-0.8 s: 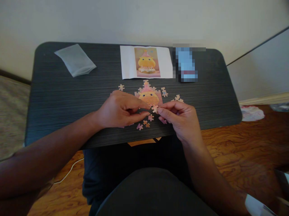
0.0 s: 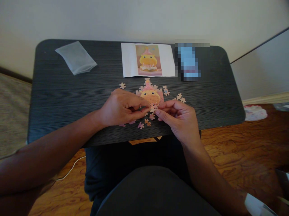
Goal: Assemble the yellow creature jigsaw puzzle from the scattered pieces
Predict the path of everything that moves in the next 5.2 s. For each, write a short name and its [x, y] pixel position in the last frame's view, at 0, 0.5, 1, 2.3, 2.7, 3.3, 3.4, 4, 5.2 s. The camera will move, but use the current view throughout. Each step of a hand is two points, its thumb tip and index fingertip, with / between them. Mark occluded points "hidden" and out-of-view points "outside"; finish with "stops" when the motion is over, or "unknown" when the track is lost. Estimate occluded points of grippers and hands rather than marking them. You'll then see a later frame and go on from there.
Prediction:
right hand: [153, 113]/[159, 109] [157, 112]/[159, 106] [154, 112]/[157, 106] [160, 110]/[157, 107] stops

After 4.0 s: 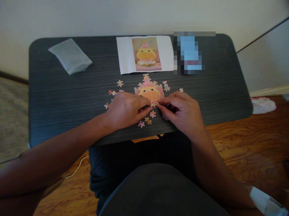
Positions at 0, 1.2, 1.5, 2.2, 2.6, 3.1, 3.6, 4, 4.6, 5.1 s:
left hand: [150, 107]/[145, 110] [151, 108]/[150, 109] [150, 108]/[151, 109] [149, 108]/[144, 106] [151, 106]/[149, 104] [148, 108]/[147, 107] [145, 108]/[146, 108] [145, 109]/[145, 112] [133, 82]/[131, 86] [126, 79]/[125, 80]
right hand: [161, 106]/[159, 105] [161, 106]/[158, 105] [161, 105]/[158, 105] [161, 106]/[157, 104] [161, 106]/[158, 105] [161, 106]/[157, 105] [163, 109]/[160, 108] [160, 110]/[156, 110] [176, 115]/[171, 113] [161, 122]/[154, 117]

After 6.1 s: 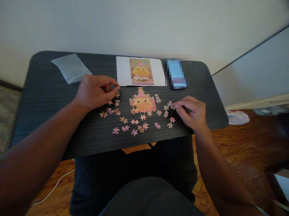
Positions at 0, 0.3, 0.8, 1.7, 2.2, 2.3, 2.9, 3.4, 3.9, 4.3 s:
left hand: [119, 89]/[118, 89] [120, 91]/[119, 91] [119, 98]/[120, 97] [119, 94]/[120, 91] [117, 96]/[122, 93] [116, 98]/[120, 96] [111, 103]/[114, 100] [112, 102]/[115, 101] [108, 101]/[112, 99] [109, 100]/[111, 99]
right hand: [176, 107]/[173, 109] [166, 98]/[161, 97] [162, 102]/[157, 97] [162, 102]/[155, 97] [161, 104]/[156, 96] [161, 103]/[157, 96] [161, 103]/[157, 97] [161, 103]/[158, 97] [161, 103]/[157, 97] [163, 101]/[158, 95]

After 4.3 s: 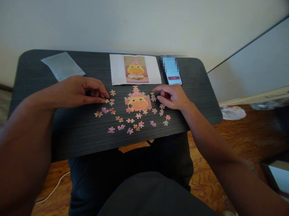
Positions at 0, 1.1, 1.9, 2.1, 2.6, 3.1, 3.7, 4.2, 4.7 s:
bright pink puzzle piece: [168, 118] [169, 118] [146, 114] [144, 115] [144, 115] [143, 116] [140, 117] [140, 117] [139, 114]
left hand: [104, 100]/[106, 98] [103, 99]/[107, 97] [118, 99]/[117, 100] [128, 110]/[130, 111] [132, 123]/[137, 124] [138, 120]/[139, 120] [137, 118]/[138, 119] [137, 119]/[137, 121] [135, 115]/[135, 117]
right hand: [159, 99]/[153, 93] [170, 120]/[173, 118] [142, 120]/[148, 112] [140, 120]/[146, 113] [140, 121]/[146, 113] [141, 121]/[144, 113] [138, 122]/[141, 116] [141, 121]/[140, 115] [146, 119]/[144, 114]

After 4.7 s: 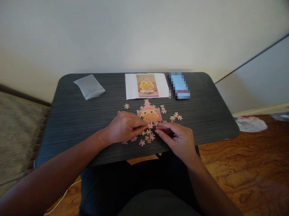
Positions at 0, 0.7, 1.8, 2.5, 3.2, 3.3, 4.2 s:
bright pink puzzle piece: [150, 125] [152, 125] [151, 124] [145, 114] [146, 110] [146, 110] [139, 109]
left hand: [147, 127]/[147, 129] [149, 126]/[146, 129] [148, 125]/[142, 130] [143, 116]/[143, 119] [144, 118]/[147, 117] [144, 119]/[147, 118] [137, 109]/[137, 110]
right hand: [158, 131]/[156, 126] [162, 130]/[158, 127] [164, 128]/[160, 127] [163, 129]/[157, 127] [161, 130]/[156, 126] [161, 129]/[156, 126] [165, 128]/[159, 125]

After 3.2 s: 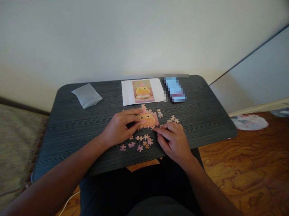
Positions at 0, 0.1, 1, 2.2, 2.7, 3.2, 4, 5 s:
bright pink puzzle piece: [143, 115] [142, 115] [135, 114] [131, 112] [131, 113] [131, 113] [129, 116] [128, 126]
left hand: [141, 124]/[144, 123] [141, 124]/[144, 123] [134, 115]/[134, 116] [129, 115]/[129, 116] [130, 115]/[129, 115] [129, 116]/[130, 116] [128, 118]/[127, 118] [128, 127]/[125, 128]
right hand: [159, 134]/[154, 130] [159, 134]/[154, 130] [162, 132]/[156, 129] [161, 119]/[156, 124] [161, 124]/[157, 129] [161, 124]/[157, 128] [161, 124]/[157, 127] [153, 136]/[152, 137]

